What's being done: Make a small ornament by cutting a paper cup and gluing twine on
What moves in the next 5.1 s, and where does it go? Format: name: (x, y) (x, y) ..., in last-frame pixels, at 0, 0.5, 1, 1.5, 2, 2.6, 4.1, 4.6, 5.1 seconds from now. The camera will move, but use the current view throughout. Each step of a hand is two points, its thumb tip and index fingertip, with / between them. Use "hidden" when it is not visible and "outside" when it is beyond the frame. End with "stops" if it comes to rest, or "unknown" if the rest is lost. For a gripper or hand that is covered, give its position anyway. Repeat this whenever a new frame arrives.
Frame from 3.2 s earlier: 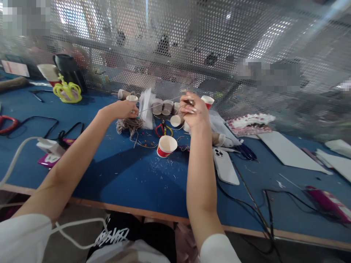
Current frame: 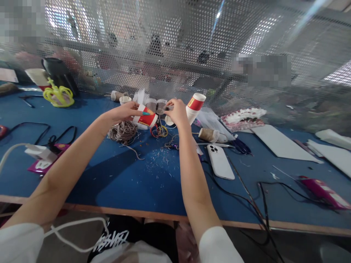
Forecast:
red and white paper cup: (146, 117) (145, 121) (158, 141) (156, 145) (155, 128) (148, 136) stops
strand of twine: (163, 118) (166, 118) (169, 128) (169, 119) (173, 142) (173, 142) hidden hidden hidden
smartphone in white case: (220, 161) (220, 161) (220, 161) (220, 161) (220, 161) (220, 161) (228, 166) (222, 159) (220, 166)
blue hot glue gun: (174, 146) (174, 146) (174, 146) (174, 146) (174, 146) (189, 147) (185, 147) stops
left hand: (146, 114)/(145, 111) (145, 116)/(144, 114) (149, 143)/(160, 130) (150, 146)/(162, 134) (157, 132)/(155, 122) (151, 140)/(148, 127) (155, 163)/(162, 163) (157, 163)/(163, 163) (159, 161)/(164, 160)
right hand: (167, 111)/(166, 107) (166, 116)/(162, 110) (162, 108)/(162, 119) (168, 101)/(168, 108) (180, 132)/(191, 131) (184, 150)/(188, 153) (191, 146)/(196, 145) (226, 162)/(222, 162) (219, 161)/(229, 161)

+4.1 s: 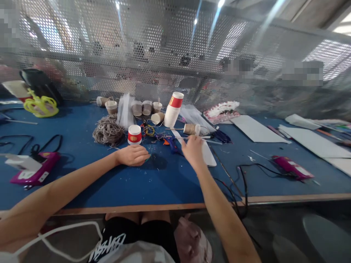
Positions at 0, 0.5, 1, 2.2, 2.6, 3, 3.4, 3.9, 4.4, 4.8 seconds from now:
red and white paper cup: (134, 134) (134, 134) (134, 134) (136, 133) (134, 133) (135, 133) (136, 135) (139, 136) (140, 137) (141, 139)
blue hot glue gun: (171, 142) (171, 142) (171, 142) (170, 134) (170, 128) (191, 110) (171, 130) (170, 130) (171, 131) (167, 134)
left hand: (144, 159)/(150, 159) (145, 159)/(151, 158) (147, 157)/(152, 156) (141, 137)/(131, 124) (139, 134)/(133, 125) (139, 134)/(135, 125) (139, 133)/(134, 124) (142, 135)/(138, 125) (144, 141)/(138, 127) (145, 143)/(141, 129)
right hand: (177, 140)/(182, 139) (208, 151)/(206, 152) (204, 152)/(212, 151) (168, 139)/(171, 144) (169, 132)/(173, 140) (184, 115)/(189, 119) (166, 134)/(175, 135) (165, 134)/(172, 134) (165, 135)/(171, 132) (163, 138)/(169, 135)

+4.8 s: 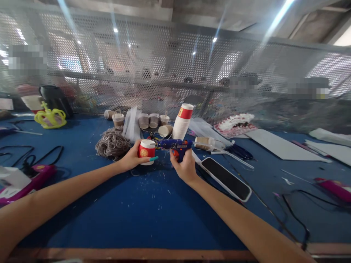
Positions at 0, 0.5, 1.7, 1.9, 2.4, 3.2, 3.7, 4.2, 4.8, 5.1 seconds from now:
red and white paper cup: (147, 152) (145, 149) (145, 149) (144, 149) (144, 148) (144, 148) (144, 148) (143, 148) (139, 143) (150, 159)
blue hot glue gun: (177, 146) (174, 144) (174, 143) (174, 143) (175, 142) (174, 142) (175, 142) (175, 142) (184, 140) (182, 149)
left hand: (151, 157)/(147, 142) (150, 153)/(144, 142) (149, 152)/(144, 142) (149, 152)/(144, 142) (150, 152)/(143, 142) (150, 152)/(143, 142) (149, 151)/(143, 141) (149, 150)/(143, 142) (145, 147)/(138, 135) (151, 170)/(152, 149)
right hand: (172, 151)/(178, 148) (172, 151)/(177, 147) (173, 151)/(177, 144) (173, 151)/(177, 144) (173, 151)/(177, 145) (174, 151)/(177, 144) (174, 151)/(177, 146) (174, 151)/(177, 146) (181, 146)/(187, 147) (181, 151)/(187, 158)

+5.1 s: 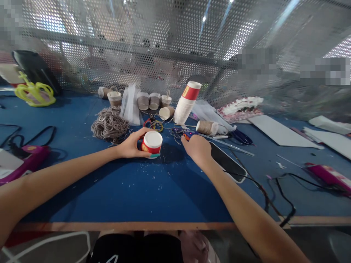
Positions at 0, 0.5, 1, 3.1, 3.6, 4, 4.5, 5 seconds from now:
strand of twine: hidden hidden (155, 127) (142, 89) (170, 136) (172, 153) (171, 140) (169, 151)
blue hot glue gun: (185, 134) (189, 142) stops
left hand: (152, 155)/(154, 133) (152, 157)/(154, 135) (152, 153)/(152, 131) (130, 98)/(132, 92) (164, 139)/(167, 112) (166, 158)/(170, 143) (170, 179)/(171, 168) (167, 177)/(172, 166)
right hand: (183, 135)/(188, 143) (165, 130)/(166, 127) (154, 127)/(154, 123) unknown

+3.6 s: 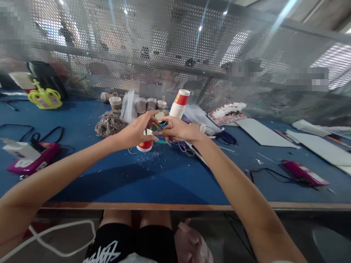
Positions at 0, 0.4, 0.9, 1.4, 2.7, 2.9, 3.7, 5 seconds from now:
strand of twine: (161, 134) (163, 147) (165, 139) (161, 147) (157, 99) (154, 99) (156, 121) (156, 123)
left hand: (157, 136)/(159, 115) (157, 151)/(161, 139) (162, 170)/(164, 161) (159, 168)/(164, 159) (132, 74)/(119, 47) unknown
right hand: (152, 133)/(155, 122) (154, 148)/(159, 140) (166, 141)/(167, 136) (162, 158)/(165, 155) (186, 117)/(192, 118) (189, 117)/(194, 119) (161, 122)/(166, 119) (164, 122)/(166, 126)

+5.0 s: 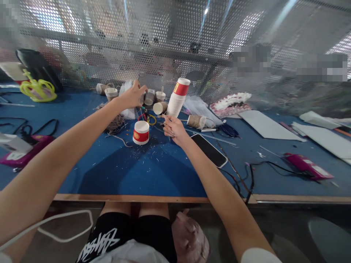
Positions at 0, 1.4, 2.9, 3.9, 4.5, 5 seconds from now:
strand of twine: (154, 115) (148, 139) (144, 133) (146, 127) stops
left hand: (143, 103)/(148, 92) (143, 141)/(142, 140) (137, 133)/(138, 135) (137, 129)/(136, 133) stops
right hand: (161, 114)/(163, 118) (151, 126)/(151, 147) (147, 133)/(148, 140) (151, 130)/(153, 134) stops

